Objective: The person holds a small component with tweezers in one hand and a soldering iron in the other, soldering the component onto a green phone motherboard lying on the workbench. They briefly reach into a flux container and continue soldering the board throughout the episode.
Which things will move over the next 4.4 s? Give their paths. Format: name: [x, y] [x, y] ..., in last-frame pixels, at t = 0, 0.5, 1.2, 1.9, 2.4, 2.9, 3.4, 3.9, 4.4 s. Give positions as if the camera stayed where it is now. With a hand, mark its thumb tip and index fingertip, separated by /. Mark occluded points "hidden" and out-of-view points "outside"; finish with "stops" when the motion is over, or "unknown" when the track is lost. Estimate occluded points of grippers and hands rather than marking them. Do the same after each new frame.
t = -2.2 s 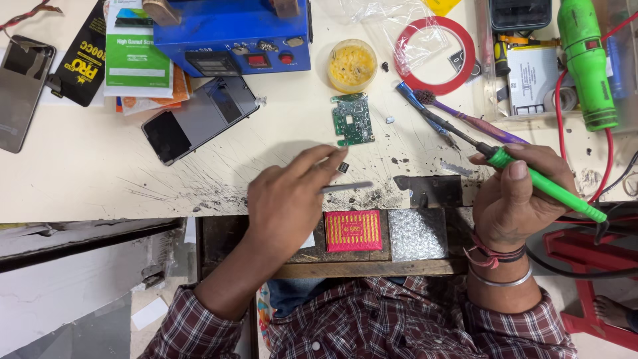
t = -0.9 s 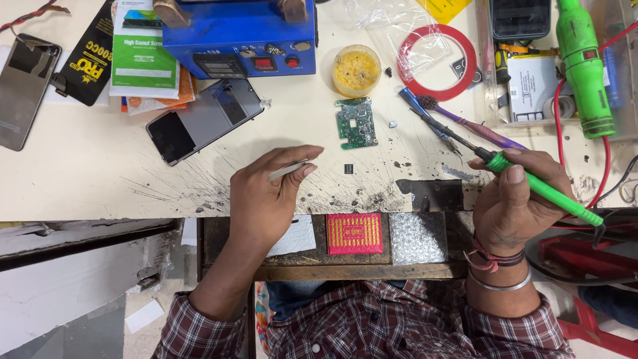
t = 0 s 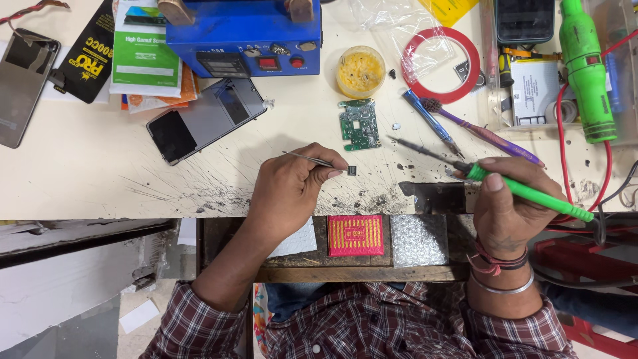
green soldering iron: [488, 177] [464, 187] [464, 186] [463, 184] [462, 181] [463, 184] [462, 183] [460, 180] [458, 180]
left hand: [336, 169]/[337, 172] [337, 164]/[339, 167] [337, 168]/[335, 177] [338, 166]/[341, 169] [335, 170]/[336, 177] [332, 169]/[331, 183] [331, 171]/[335, 179] [333, 168]/[320, 188] [332, 166]/[338, 172]
right hand: [493, 172]/[492, 166] [453, 181]/[452, 175] [453, 180]/[451, 173] [452, 179]/[450, 173] [451, 176]/[450, 172] [452, 178]/[451, 173] [452, 177]/[449, 172] stops

